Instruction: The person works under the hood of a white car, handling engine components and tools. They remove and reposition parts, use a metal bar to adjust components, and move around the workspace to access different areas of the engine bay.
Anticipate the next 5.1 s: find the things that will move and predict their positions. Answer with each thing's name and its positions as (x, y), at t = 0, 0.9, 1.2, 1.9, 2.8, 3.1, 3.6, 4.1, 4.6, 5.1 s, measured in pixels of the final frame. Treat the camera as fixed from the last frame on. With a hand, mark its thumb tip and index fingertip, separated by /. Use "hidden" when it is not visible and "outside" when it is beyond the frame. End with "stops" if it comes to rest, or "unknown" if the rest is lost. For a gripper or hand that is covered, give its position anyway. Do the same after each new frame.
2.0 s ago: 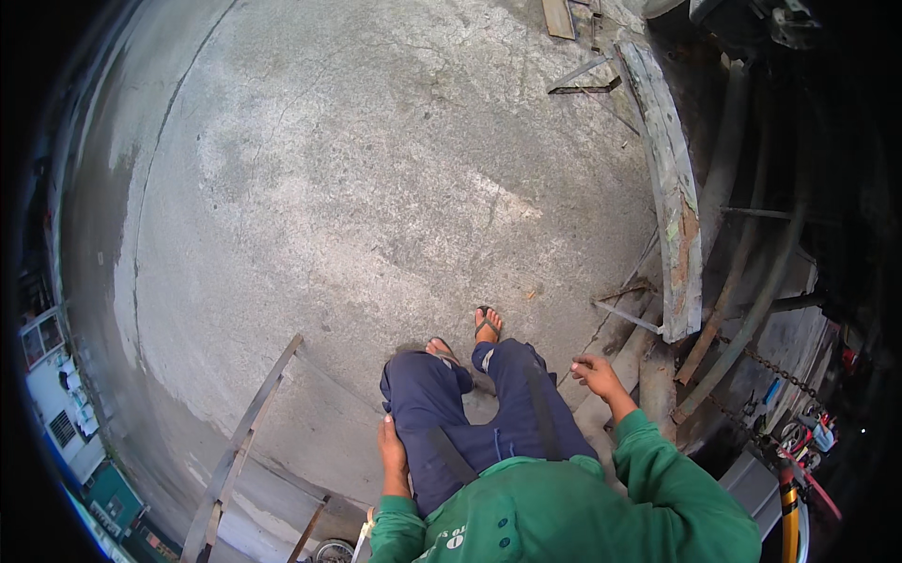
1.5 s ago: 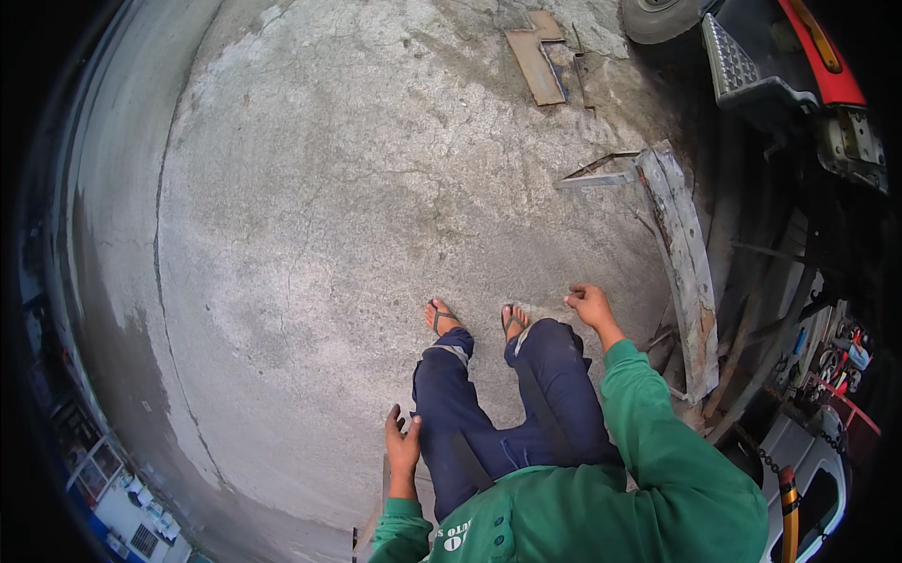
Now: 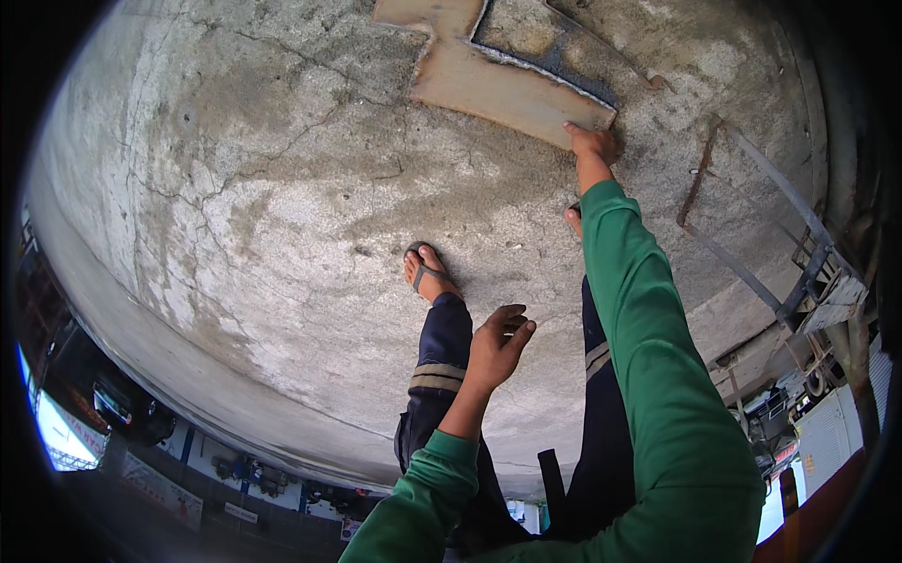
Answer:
Z-shaped rusty steel plate: (479, 73) (476, 87) (472, 86) (427, 149) (450, 244) (582, 361) (726, 411) (775, 398) (800, 374) (827, 350)
left hand: (536, 325)/(526, 309) (537, 309)/(528, 296) (531, 177)/(522, 179) (445, 252)/(447, 245) (462, 298)/(477, 290) (609, 431)/(612, 420) (731, 446)/(726, 439) (778, 434)/(774, 428) (806, 398)/(802, 393) (833, 371)/(831, 367)
right hand: (564, 126)/(607, 137) (551, 157)/(582, 120) (554, 155)/(583, 118) (489, 256)/(510, 242) (566, 460)/(568, 452) (525, 488)/(520, 489) (606, 491)/(599, 491) (663, 477)/(658, 477) (732, 445)/(730, 445) (753, 423)/(750, 422)

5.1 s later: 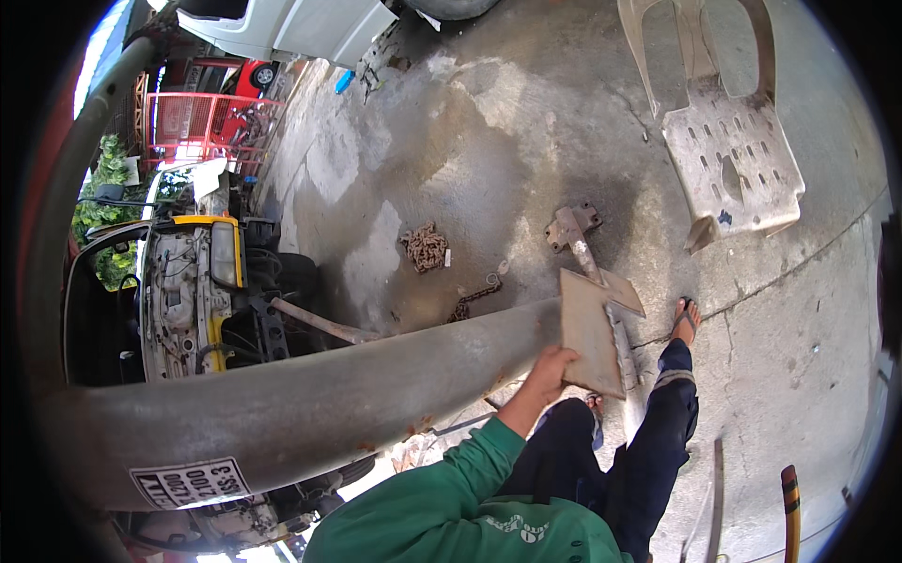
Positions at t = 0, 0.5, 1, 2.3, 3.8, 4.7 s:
Z-shaped rusty steel plate: (593, 324) (494, 226) (463, 213) (401, 176) (286, 136) (347, 55)
left hand: (577, 353)/(585, 348) (474, 232)/(488, 218) (450, 220)/(457, 218) (369, 166)/(375, 166) (277, 146)/(277, 149) (334, 63)/(336, 65)
right hand: (649, 543)/(647, 543) (770, 412)/(767, 415) (610, 111)/(621, 120) (366, 76)/(372, 75) (287, 102)/(290, 101) (273, 110)/(273, 114)

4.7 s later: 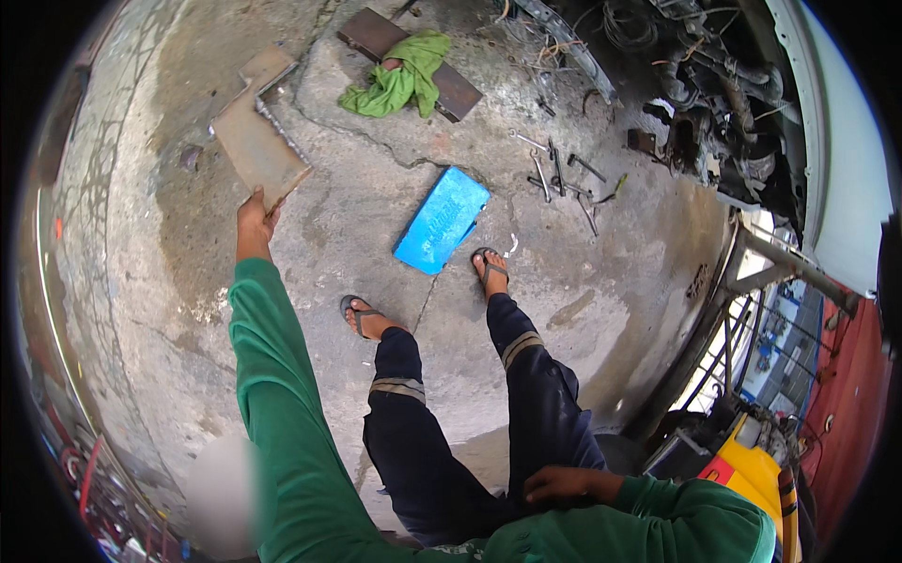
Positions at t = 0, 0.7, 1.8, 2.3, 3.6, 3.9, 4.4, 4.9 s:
Z-shaped rusty steel plate: (254, 134) (259, 154) stops
rusty brown metal bracket: (641, 142) (641, 142) (615, 172) (491, 258) (301, 108) (354, 16) (404, 13) (404, 13)
left hand: (259, 185)/(267, 188) (426, 362)/(424, 362) (511, 339)/(504, 338) (475, 325)/(473, 316) (263, 516)/(282, 505) (205, 236)/(208, 217) (233, 29)/outside outside
right hand: (528, 500)/(525, 501) (581, 343)/(570, 344) (628, 178)/(626, 179) (512, 276)/(514, 274) (310, 127)/(326, 121) (372, 19)/(386, 19) (436, 10)/(440, 16) (546, 1)/(559, 11)

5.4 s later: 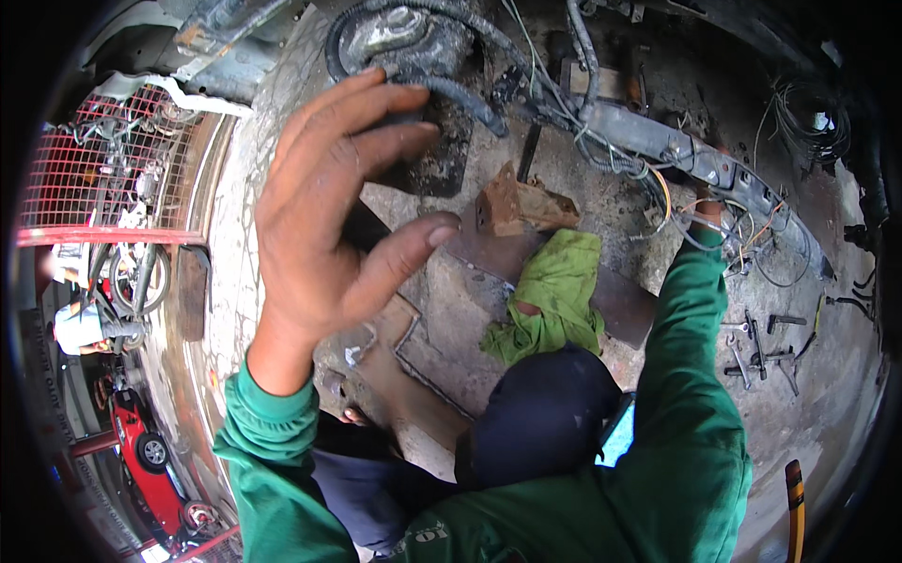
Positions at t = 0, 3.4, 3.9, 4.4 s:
right hand: (680, 140)/(686, 129) (300, 235)/(318, 215) (230, 271)/(246, 245) (225, 298)/(237, 295)

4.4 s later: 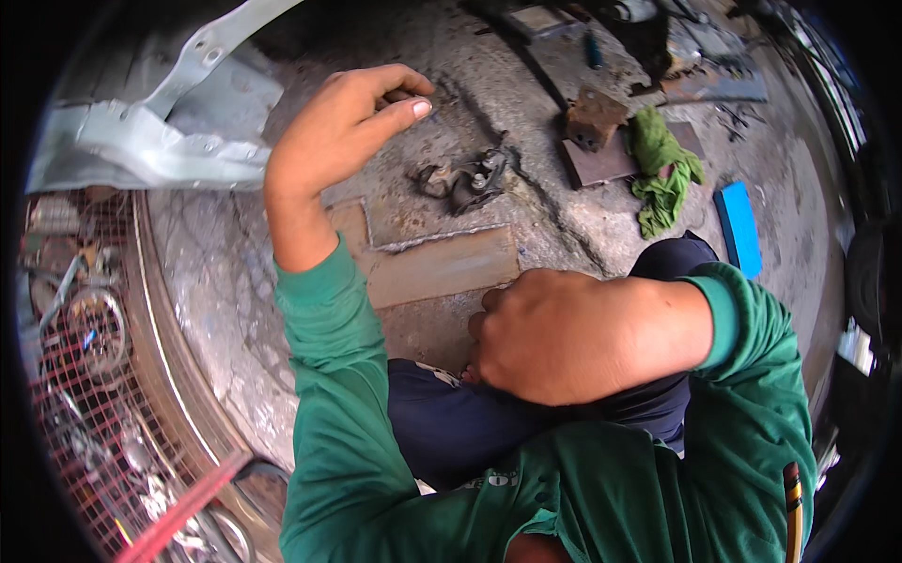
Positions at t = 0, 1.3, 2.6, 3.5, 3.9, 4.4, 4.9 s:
rusty brown metal bracket: (593, 118) (564, 118) (631, 94) (613, 96) stops
dark suspension arm assembly with bolts: (465, 177) (469, 177) (485, 167) (469, 162) (487, 148) (466, 95) (496, 83)
left hand: (426, 107)/(422, 92) (452, 169)/(431, 184) (470, 156)/(457, 159) (459, 162)/(429, 171) (467, 146)/(452, 140) (411, 72)/(423, 78) (427, 84)/(459, 67)
right hand: (517, 364)/(518, 347) (585, 126)/(579, 106) (642, 94)/(647, 82) (544, 174)/(530, 143) (543, 124)/(558, 116) (515, 74)/(495, 75) (547, 56)/(523, 68)

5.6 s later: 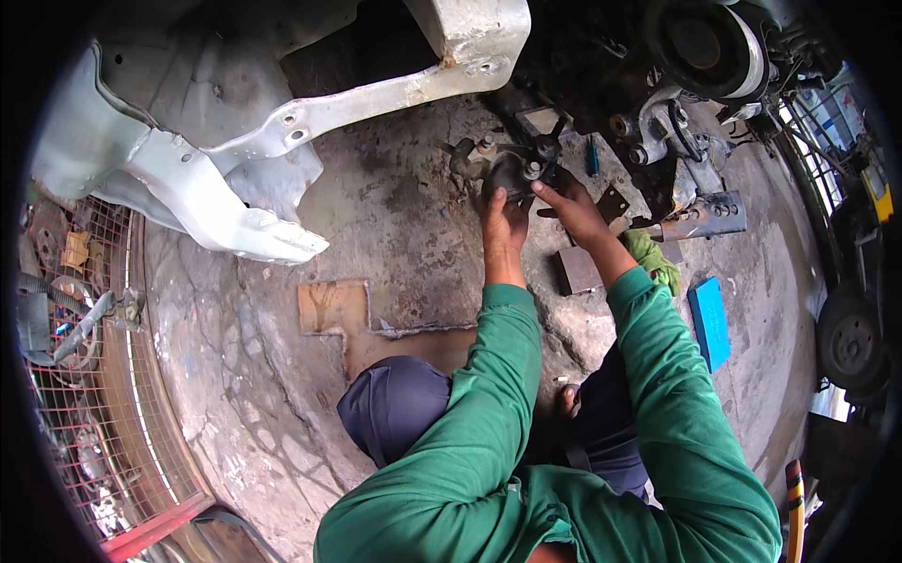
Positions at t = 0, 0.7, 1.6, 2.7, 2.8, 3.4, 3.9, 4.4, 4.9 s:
dark suspension arm assembly with bolts: (507, 165) (527, 174) (521, 164) (536, 141) (540, 139) (544, 144) (546, 139) (543, 144) (538, 140)
left hand: (499, 191)/(503, 165) (502, 175)/(523, 165) (466, 174)/(495, 147) (476, 128)/(508, 114) (478, 127)/(508, 112) (477, 134)/(509, 116) (480, 136)/(514, 116) (475, 136)/(510, 119) (472, 135)/(508, 116)
right hand: (536, 183)/(542, 169) (585, 163)/(571, 162) (578, 165)/(563, 165) (685, 137)/(711, 124) (696, 137)/(713, 128) (698, 138)/(715, 129) (694, 141)/(714, 134) (684, 148)/(703, 141) (684, 151)/(703, 144)

